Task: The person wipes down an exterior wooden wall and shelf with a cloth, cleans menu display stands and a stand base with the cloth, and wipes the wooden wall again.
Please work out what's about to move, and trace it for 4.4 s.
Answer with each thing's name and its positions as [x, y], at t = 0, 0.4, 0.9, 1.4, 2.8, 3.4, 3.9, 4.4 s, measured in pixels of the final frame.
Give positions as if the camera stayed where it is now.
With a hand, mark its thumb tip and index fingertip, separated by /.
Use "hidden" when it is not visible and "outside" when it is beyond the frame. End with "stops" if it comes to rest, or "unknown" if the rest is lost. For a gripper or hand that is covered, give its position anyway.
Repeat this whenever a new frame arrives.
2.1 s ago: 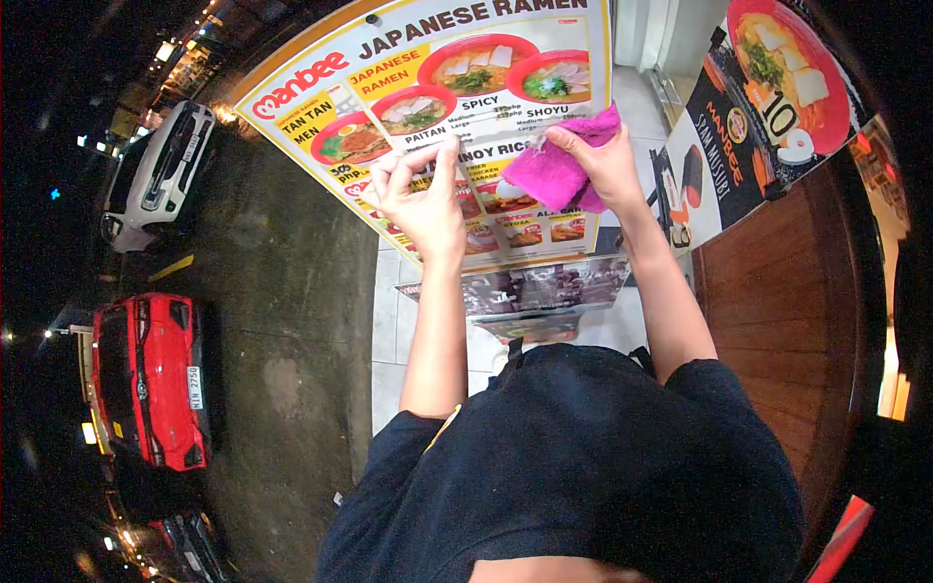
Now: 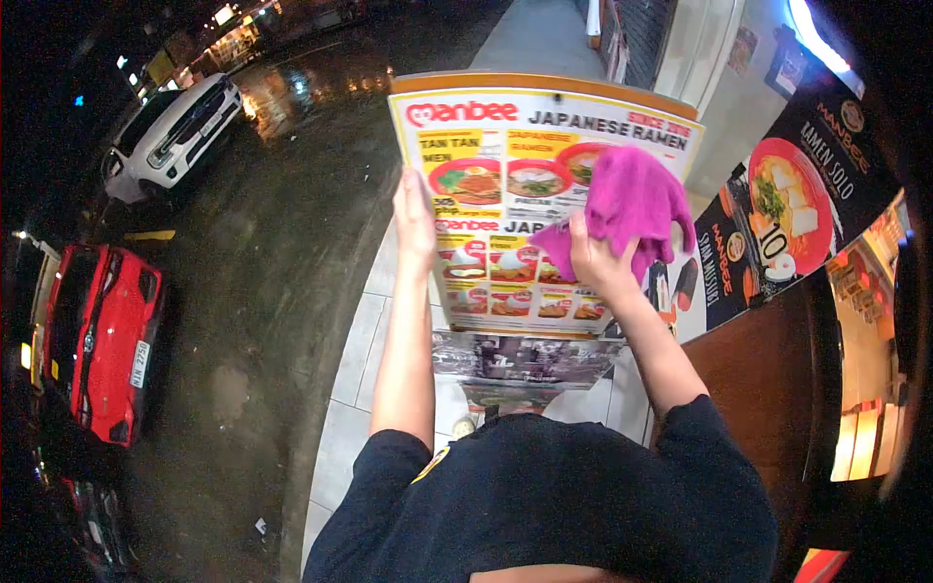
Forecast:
magenta cleaning cloth: [627, 207] [480, 216] [491, 284] [548, 340] [537, 350] [543, 350] [597, 337] [621, 326]
left hand: [402, 170]/[431, 158] [379, 180]/[432, 164] [383, 181]/[437, 167] [387, 183]/[433, 166] [384, 189]/[419, 168] [409, 184]/[420, 158] [419, 193]/[424, 169] [413, 195]/[418, 171]
right hand: [570, 218]/[567, 204] [427, 226]/[435, 212] [467, 296]/[463, 267] [526, 326]/[518, 308] [530, 327]/[536, 326] [545, 322]/[564, 321] [567, 334]/[590, 338] [652, 331]/[647, 326]

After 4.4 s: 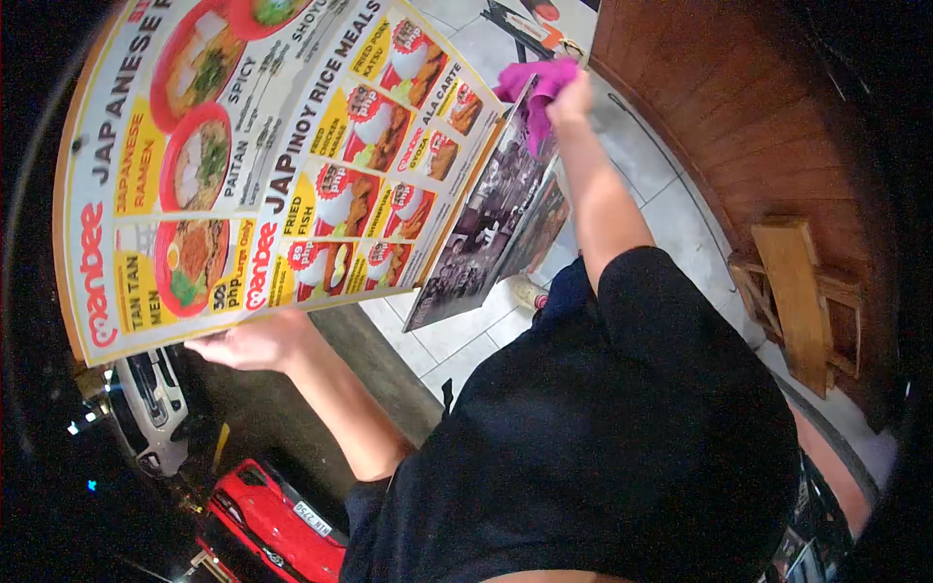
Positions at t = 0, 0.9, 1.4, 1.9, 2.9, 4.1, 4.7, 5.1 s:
magenta cleaning cloth: [536, 90] [551, 112] [489, 206] [551, 50] [382, 296] [345, 257] [372, 177] [408, 156]
wooden menu stand with white and yellow menu poster: [328, 182] [328, 182] [328, 182] [328, 182] [368, 148] [412, 193] [479, 212] [517, 199]
left hand: [184, 327]/[170, 295] [185, 326]/[172, 296] [183, 318]/[170, 292] [218, 362]/[203, 341] [394, 293]/[381, 286] [334, 252]/[336, 228] [355, 170]/[375, 139] [390, 140]/[411, 117]
right hand: [571, 66]/[559, 65] [526, 118]/[522, 113] [468, 208]/[483, 188] [574, 40]/[545, 35] outside [519, 174]/[530, 131] [547, 364]/[601, 306] [581, 344]/[623, 299]

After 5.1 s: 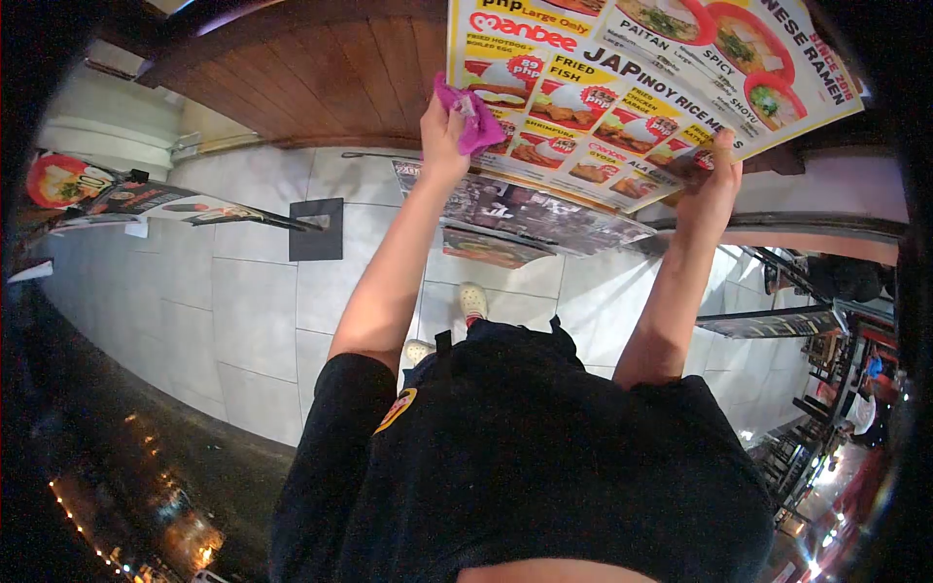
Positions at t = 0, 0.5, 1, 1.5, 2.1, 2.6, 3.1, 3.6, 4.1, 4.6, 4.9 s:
magenta cleaning cloth: [471, 120] [474, 113] [472, 117] [445, 119] [301, 409] [180, 436] [82, 324] [80, 193] [79, 174] hidden [84, 182]
wooden menu stand with white and yellow menu poster: [590, 124] [596, 119] [596, 117] [601, 105] [548, 146] stops
black Ramen Solo poster stand: [138, 201] [138, 201] [138, 201] [138, 201] [138, 201] [138, 201] [138, 201] [154, 127] [180, 96] [220, 74] [203, 70]
left hand: [459, 102]/[462, 86] [472, 97]/[469, 81] [465, 98]/[471, 86] [443, 121]/[414, 98] [264, 404]/[257, 396] [171, 441]/[171, 421] [74, 336]/[80, 312] [79, 190]/[83, 175] [76, 171]/[80, 163] unknown
right hand: [731, 134]/[721, 117] [727, 137]/[714, 131] [723, 137]/[719, 131] [734, 138]/[732, 133] unknown

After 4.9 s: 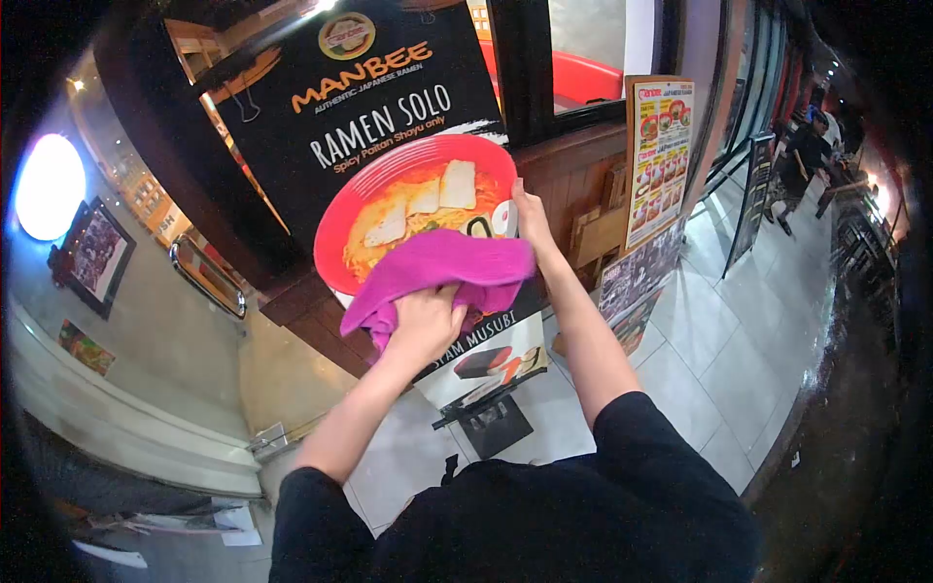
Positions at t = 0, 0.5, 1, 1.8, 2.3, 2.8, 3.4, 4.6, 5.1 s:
magenta cleaning cloth: [437, 277] [454, 187] [456, 159] [331, 106] [284, 140] [379, 207] [445, 375] [301, 149] [308, 312]
black Ramen Solo poster stand: [430, 240] [432, 255] [433, 260] [432, 244] [440, 249] [445, 270] [446, 261] [443, 247] [441, 244]
left hand: [456, 301]/[446, 288] [480, 208]/[487, 173] [485, 176]/[490, 158] [350, 96]/[346, 85] [294, 129]/[289, 110] [394, 232]/[400, 229] [443, 379]/[444, 365] [303, 117]/[298, 126] [301, 318]/[286, 309]
right hand: [520, 180]/[500, 211] [530, 194]/[495, 208] [529, 192]/[501, 214] [526, 191]/[502, 218] [526, 190]/[502, 215] [530, 191]/[504, 211] [538, 194]/[508, 213] [529, 189]/[506, 217] [533, 196]/[512, 222]

